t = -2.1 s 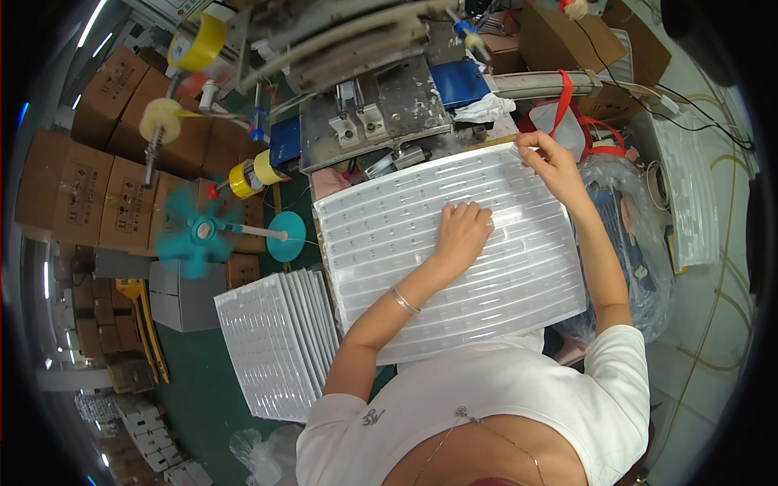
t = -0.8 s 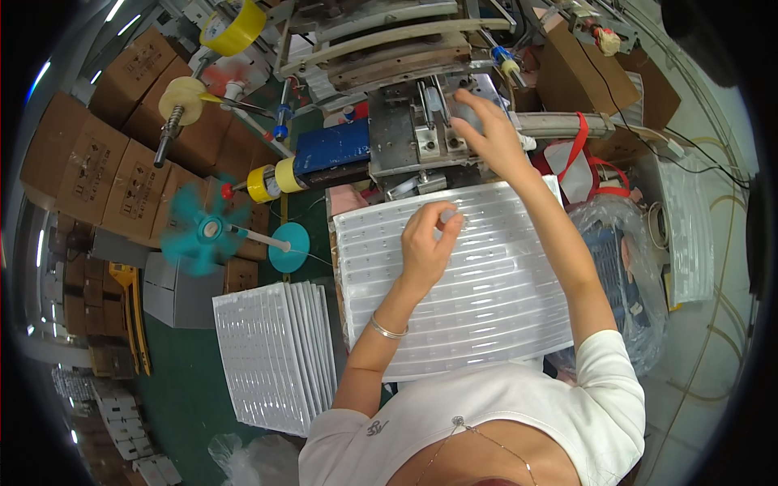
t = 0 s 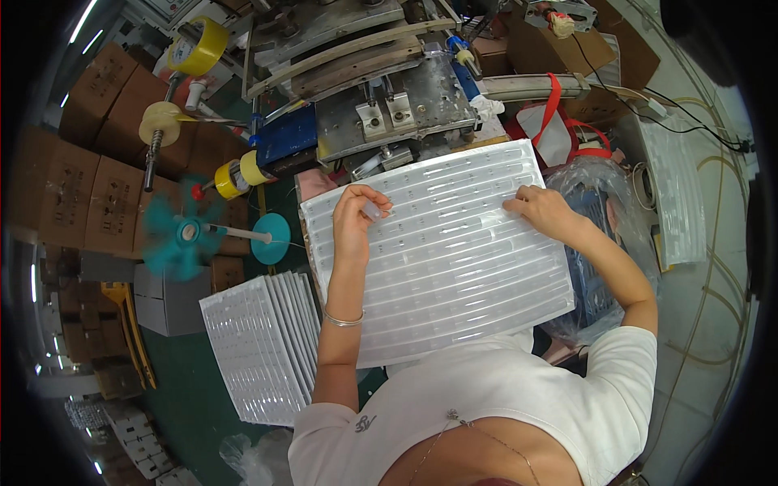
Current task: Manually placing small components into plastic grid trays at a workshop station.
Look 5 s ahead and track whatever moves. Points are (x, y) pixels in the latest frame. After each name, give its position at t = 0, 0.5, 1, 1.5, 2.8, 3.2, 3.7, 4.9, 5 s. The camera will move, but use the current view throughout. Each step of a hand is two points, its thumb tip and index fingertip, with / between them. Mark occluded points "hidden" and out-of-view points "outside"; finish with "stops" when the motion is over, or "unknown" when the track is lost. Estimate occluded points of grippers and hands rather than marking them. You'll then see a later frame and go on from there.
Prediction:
small translucent plastic cap: (387, 76) (387, 76) (397, 120) (443, 192) hidden hidden hidden hidden hidden
small translucent plastic cap: hidden (520, 154) (407, 84) (386, 75) (386, 75) (368, 80) (463, 172) hidden hidden
small translucent plastic cap: hidden hidden hidden hidden (454, 111) (394, 84) (386, 75) stops
left hand: (359, 197)/(371, 193) (376, 145)/(374, 136) (407, 129)/(393, 109) (461, 205)/(451, 177) (374, 136)/(358, 113) (384, 100)/(380, 85) (467, 187)/(468, 163) (439, 212)/(431, 183) (348, 218)/(337, 194)
right hand: (525, 216)/(511, 206) (519, 158)/(517, 150) (413, 95)/(405, 76) (448, 98)/(449, 75) (461, 123)/(455, 105) (400, 90)/(396, 71) (425, 84)/(426, 62) (513, 161)/(509, 150) (454, 194)/(441, 176)

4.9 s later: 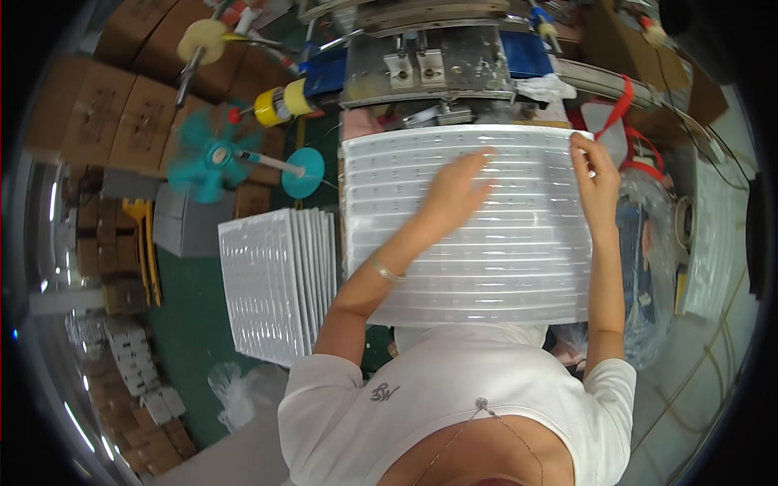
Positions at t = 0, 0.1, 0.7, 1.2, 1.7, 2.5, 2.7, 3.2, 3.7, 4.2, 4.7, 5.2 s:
small translucent plastic cap: (461, 28) (461, 28) (461, 28) (400, 69) (307, 203) (328, 195) (358, 170) hidden hidden hidden hidden hidden
small translucent plastic cap: hidden hidden (441, 178) (476, 33) (418, 24) (418, 24) (418, 24) (418, 24) (352, 137) (370, 224) hidden hidden
small translucent plastic cap: hidden hidden hidden hidden hidden (413, 177) (462, 161) (493, 80) (467, 29) (467, 30) (459, 33) (450, 36)
small translucent plastic cap: hidden hidden hidden hidden hidden hidden hidden hidden hidden hidden (407, 205) (517, 123)
left hand: (488, 181)/(487, 150) (392, 166)/(386, 139) (423, 93)/(422, 71) (411, 75)/(401, 60) (291, 203)/(304, 199) (315, 184)/(324, 181) (362, 170)/(366, 157) (454, 50)/(434, 32) (377, 142)/(367, 122) (372, 237)/(370, 221) (397, 228)/(399, 213) (405, 179)/(406, 162)
right hand: (575, 151)/(574, 138) (508, 167)/(499, 145) (443, 191)/(440, 169) (483, 49)/(479, 29) (440, 109)/(432, 87) (404, 183)/(405, 169) (444, 168)/(447, 159) (495, 93)/(498, 73) (464, 34)/(469, 18) (410, 232)/(394, 226) (423, 216)/(413, 207) (519, 139)/(515, 119)

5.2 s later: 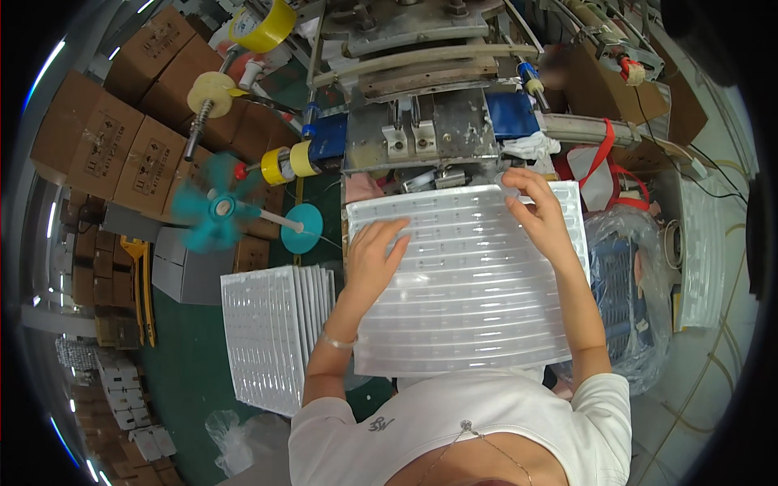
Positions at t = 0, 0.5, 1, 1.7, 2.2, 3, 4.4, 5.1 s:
small translucent plastic cap: (444, 102) (435, 106) (388, 244) (381, 257) hidden hidden hidden hidden
small translucent plastic cap: (507, 186) (459, 108) (454, 95) hidden hidden (387, 246) hidden hidden
small translucent plastic cap: hidden hidden hidden (462, 230) (488, 175) (455, 93) hidden (456, 96)
small translucent plastic cap: hidden hidden hidden hidden hidden hidden (529, 208) (521, 130)
left hand: (405, 243)/(405, 227) (449, 132)/(444, 113) (395, 252)/(386, 234) (381, 257)/(384, 242) (421, 183)/(416, 158) (398, 250)/(397, 232) (424, 260)/(422, 239) (478, 117)/(468, 98)
right hand: (509, 200)/(505, 182) (461, 118)/(462, 102) (456, 186)/(449, 164) (455, 240)/(450, 228) (493, 191)/(490, 171) (465, 120)/(462, 100) (522, 214)/(519, 200) (510, 133)/(512, 114)

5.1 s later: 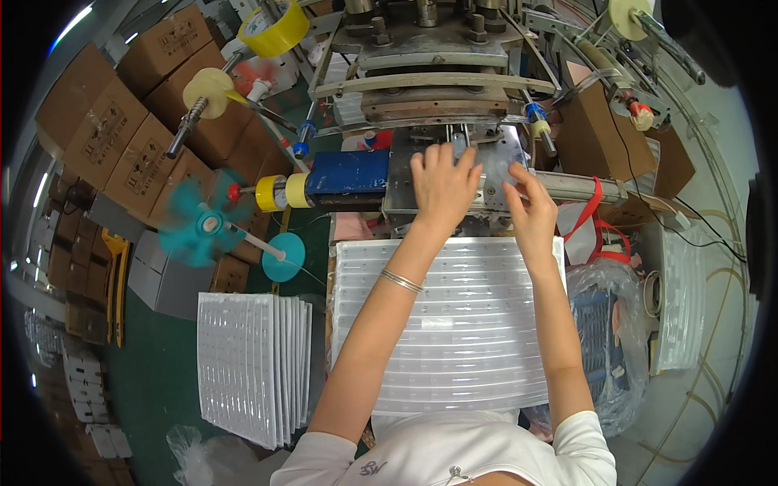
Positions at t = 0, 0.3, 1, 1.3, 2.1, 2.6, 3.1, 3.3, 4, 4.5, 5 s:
small translucent plastic cap: (459, 148) (448, 174) (411, 319) (436, 322) hidden hidden hidden hidden hidden hidden hidden
small translucent plastic cap: (517, 186) (480, 159) hidden hidden hidden (448, 150) (445, 298) (441, 317) hidden hidden hidden
small translucent plastic cap: hidden hidden hidden hidden (488, 229) (477, 162) (458, 143) (458, 143) (458, 143) (458, 143) (435, 228)
small translucent plastic cap: hidden hidden hidden hidden hidden hidden hidden hidden (513, 261) (511, 212) hidden
left hand: (477, 169)/(470, 151) (448, 188)/(446, 170) (412, 303)/(420, 302) (443, 298)/(454, 298) (404, 261)/(410, 241) (462, 181)/(452, 165) (445, 307)/(445, 290) (430, 328)/(437, 317) (456, 332)/(463, 322) (440, 188)/(430, 165) (433, 233)/(426, 217)
right hand: (507, 187)/(510, 170) (482, 169)/(485, 151) (480, 305)/(465, 299) (477, 293)/(456, 283) (493, 243)/(489, 224) (477, 172)/(482, 154) (483, 195)/(484, 176) (479, 311)/(466, 304) (508, 268)/(506, 257) (509, 222)/(510, 200) (458, 148)/(459, 138)

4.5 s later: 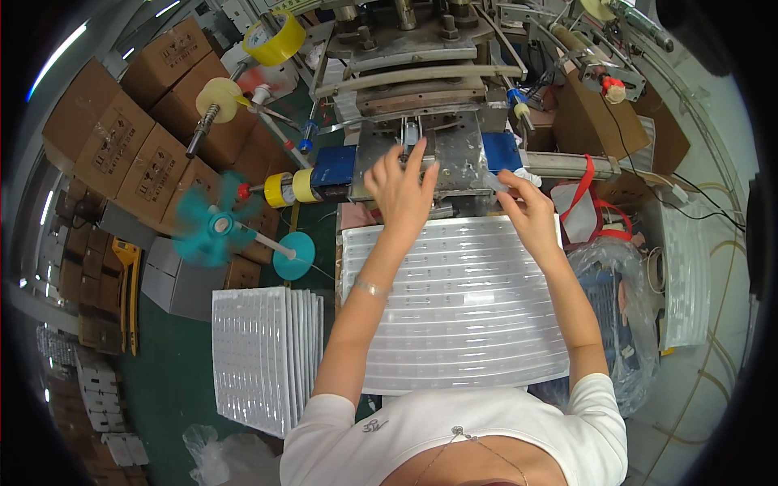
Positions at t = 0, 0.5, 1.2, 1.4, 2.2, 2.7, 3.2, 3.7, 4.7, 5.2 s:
small translucent plastic cap: (412, 135) (428, 208) (413, 254) (420, 251) hidden hidden hidden hidden hidden hidden
small translucent plastic cap: (497, 183) hidden hidden hidden (408, 133) (441, 145) (495, 279) hidden hidden hidden
small translucent plastic cap: hidden hidden hidden hidden (496, 212) (457, 142) (451, 127) (451, 127) (451, 127) (442, 209)
small translucent plastic cap: hidden hidden hidden hidden hidden hidden hidden hidden (522, 178) (450, 127)
left hand: (434, 170)/(422, 149) (430, 212)/(422, 196) (431, 261)/(418, 252) (439, 258)/(424, 251) (419, 225)/(419, 210) (453, 167)/(447, 147) (489, 285)/(487, 270) (475, 302)/(484, 293) (446, 165)/(435, 144) (455, 213)/(446, 198)
right hand: (501, 196)/(500, 176) (450, 133)/(451, 124) (509, 263)/(497, 259) (515, 255)/(504, 253) (506, 221)/(503, 210) (462, 150)/(464, 135) (488, 179)/(490, 161) (522, 294)/(516, 286) (527, 188)/(528, 184) (450, 142)/(450, 129)

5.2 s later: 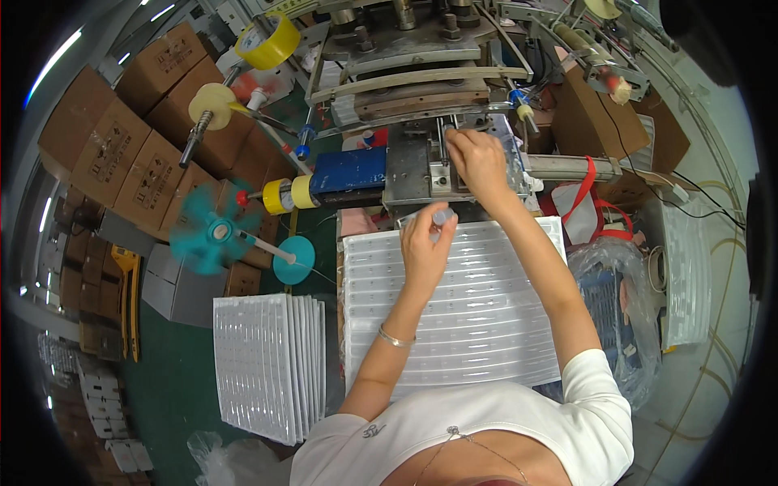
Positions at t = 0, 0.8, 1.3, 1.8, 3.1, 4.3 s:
small translucent plastic cap: (442, 217) (454, 260) (444, 254) hidden hidden hidden
small translucent plastic cap: (449, 132) hidden hidden (419, 134) hidden hidden
small translucent plastic cap: hidden hidden (531, 227) (488, 172) hidden (437, 150)
left hand: (455, 221)/(445, 206) (450, 258)/(456, 247) (448, 256)/(454, 253) (439, 157)/(425, 140) (529, 301)/(540, 290) (447, 166)/(442, 150)
right hand: (448, 148)/(449, 135) (540, 300)/(531, 299) (524, 236)/(533, 225) (488, 181)/(488, 164) (558, 294)/(554, 288) (470, 156)/(470, 138)

